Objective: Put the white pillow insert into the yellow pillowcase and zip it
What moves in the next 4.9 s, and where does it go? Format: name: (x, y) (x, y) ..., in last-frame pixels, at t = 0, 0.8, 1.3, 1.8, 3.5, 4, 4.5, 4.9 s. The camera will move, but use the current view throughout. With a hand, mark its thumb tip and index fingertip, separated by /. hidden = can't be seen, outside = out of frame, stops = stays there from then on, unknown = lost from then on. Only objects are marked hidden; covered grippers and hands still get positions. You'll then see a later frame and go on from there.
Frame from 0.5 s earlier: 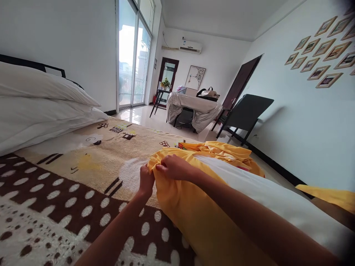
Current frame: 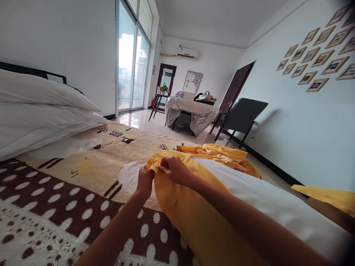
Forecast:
white pillow insert: (258, 197) (262, 197) (268, 203) (282, 208) (282, 238) (274, 219) (262, 213) (264, 213)
yellow pillowcase: (191, 203) (191, 208) (196, 206) (196, 202) (195, 203) (182, 216) (175, 210) (176, 216)
left hand: (159, 167)/(158, 168) (162, 167)/(157, 175) (155, 160)/(154, 163) (148, 157)/(147, 157) unknown
right hand: (160, 169)/(161, 170) (161, 171)/(161, 172) (178, 160)/(183, 155) (193, 158)/(195, 162) (234, 180)/(234, 180) (141, 164)/(143, 164) (145, 162)/(148, 166) (142, 163)/(142, 161)

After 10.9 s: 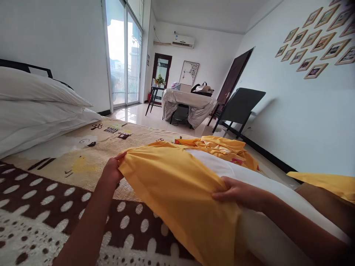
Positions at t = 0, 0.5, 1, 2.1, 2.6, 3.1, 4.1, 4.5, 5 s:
white pillow insert: (258, 222) (274, 223) (279, 226) (306, 224) outside outside outside outside (324, 245)
yellow pillowcase: (183, 192) (193, 181) (196, 182) (211, 177) (204, 193) (227, 187) (223, 198) (222, 197) (206, 202)
left hand: (129, 154)/(134, 149) (129, 153)/(134, 148) (142, 179)/(149, 175) unknown
right hand: (213, 195)/(207, 191) (216, 169)/(209, 171) (220, 164)/(216, 163) (227, 155)/(224, 157) (237, 173)/(223, 172) (269, 156)/(250, 159) unknown

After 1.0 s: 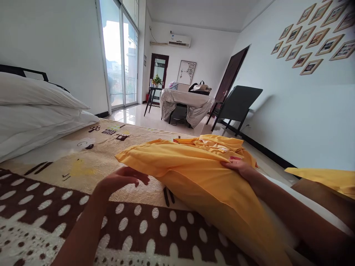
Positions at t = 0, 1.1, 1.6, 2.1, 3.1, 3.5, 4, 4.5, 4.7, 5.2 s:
white pillow insert: (275, 222) (302, 218) outside outside outside outside (318, 238) outside outside outside
yellow pillowcase: (194, 181) (209, 176) (201, 192) (224, 185) (220, 196) (219, 195) (202, 200) (221, 211) (229, 214) (242, 215)
right hand: (217, 162)/(212, 162) (224, 153)/(221, 155) (232, 171)/(219, 170) (263, 153)/(246, 156) unknown

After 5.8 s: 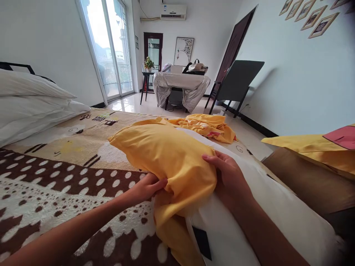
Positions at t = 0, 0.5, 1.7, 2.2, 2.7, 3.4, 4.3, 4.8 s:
white pillow insert: (222, 214) (222, 215) (228, 221) (224, 219) (219, 215) (218, 221) (239, 196) (236, 191)
yellow pillowcase: (172, 164) (171, 160) (174, 161) (172, 161) (178, 158) (175, 159) (173, 164) (156, 169)
left hand: (170, 180)/(163, 190) (176, 179)/(172, 184) (137, 122)/(130, 123) (128, 128)/(125, 128) unknown
right hand: (201, 156)/(195, 148) (199, 159)/(194, 150) (197, 167)/(190, 157) (195, 168)/(188, 162) (198, 158)/(194, 153) (201, 158)/(195, 151) (185, 165)/(181, 164) (178, 182)/(171, 180)

